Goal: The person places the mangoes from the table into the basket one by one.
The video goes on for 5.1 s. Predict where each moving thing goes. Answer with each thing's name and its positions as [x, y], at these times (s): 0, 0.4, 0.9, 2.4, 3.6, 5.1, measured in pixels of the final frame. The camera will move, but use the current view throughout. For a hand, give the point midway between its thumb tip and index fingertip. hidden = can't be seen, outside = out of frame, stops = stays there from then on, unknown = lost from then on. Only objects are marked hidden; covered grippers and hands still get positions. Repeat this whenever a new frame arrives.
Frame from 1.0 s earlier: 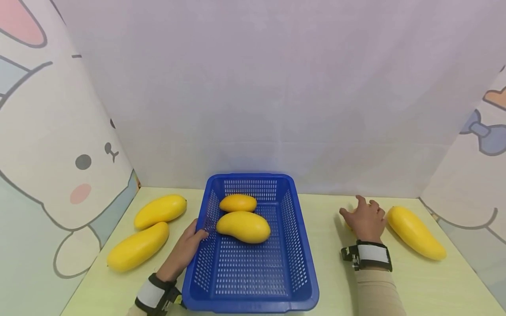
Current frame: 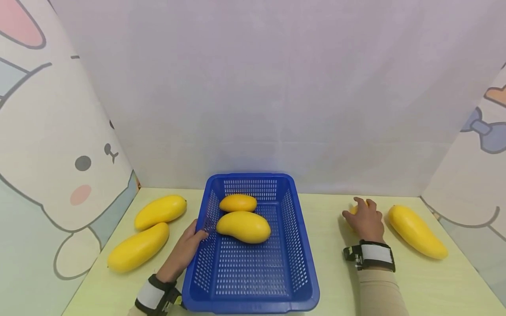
small orange-yellow mango: [360, 218] [359, 218] [359, 216] [358, 210] [354, 198] [338, 190]
right hand: [352, 206] [352, 207] [355, 206] [353, 198] [349, 188] [333, 180]

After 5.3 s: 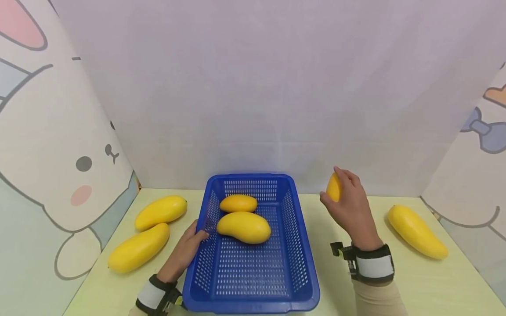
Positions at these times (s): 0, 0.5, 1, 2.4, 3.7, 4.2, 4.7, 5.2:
small orange-yellow mango: [336, 189] [333, 188] [320, 191] [299, 197] [272, 196] [267, 199] stops
right hand: [332, 180] [328, 178] [315, 182] [291, 189] [266, 189] [261, 194] stops

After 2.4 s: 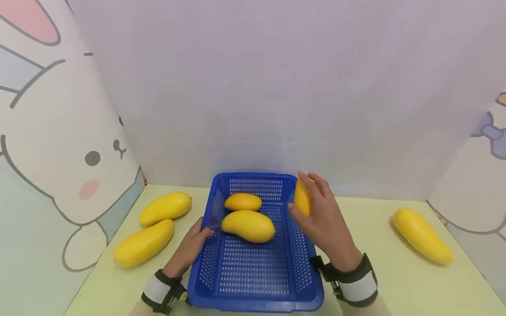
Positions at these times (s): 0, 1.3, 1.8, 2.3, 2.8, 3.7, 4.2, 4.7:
small orange-yellow mango: [304, 197] [277, 196] [272, 199] [272, 199] [271, 202] [277, 210] stops
right hand: [297, 190] [271, 189] [266, 193] [265, 192] [264, 193] [270, 199] stops

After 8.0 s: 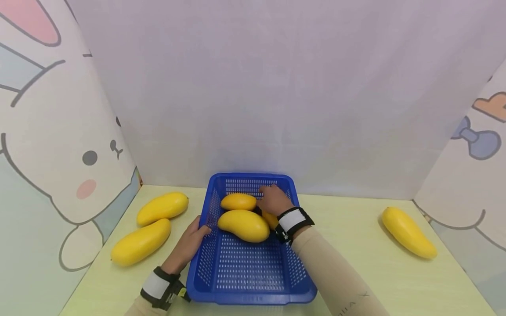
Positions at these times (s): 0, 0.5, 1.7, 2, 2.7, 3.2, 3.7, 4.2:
right hand: [261, 196] [260, 191] [266, 186] [270, 189] [285, 198] [292, 201] [299, 206] [300, 208]

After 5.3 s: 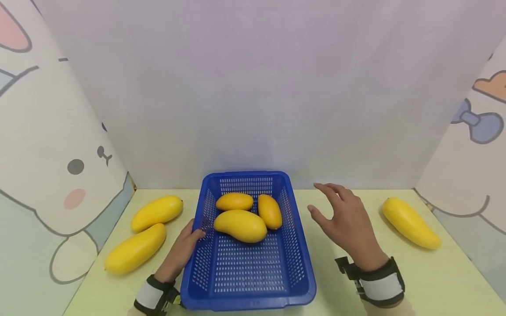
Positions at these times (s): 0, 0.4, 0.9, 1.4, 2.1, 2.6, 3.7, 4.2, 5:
right hand: [316, 197] [337, 191] [354, 188] [375, 186] [387, 189] [395, 191] [400, 204] stops

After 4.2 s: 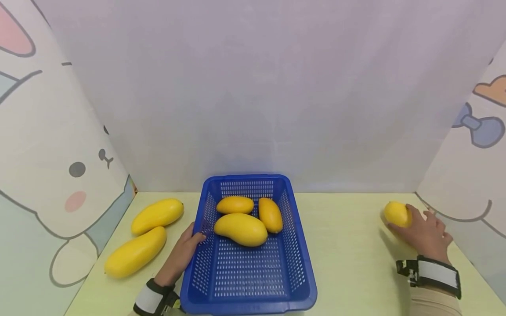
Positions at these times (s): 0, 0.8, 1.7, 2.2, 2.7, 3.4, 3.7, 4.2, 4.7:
long yellow mango: [413, 226] [410, 225] [410, 223] [411, 216] [411, 211] [408, 207] [405, 204] [397, 201] [389, 200]
right hand: [401, 213] [401, 210] [401, 210] [400, 201] [400, 197] [396, 192] [393, 189] [384, 186] [376, 185]

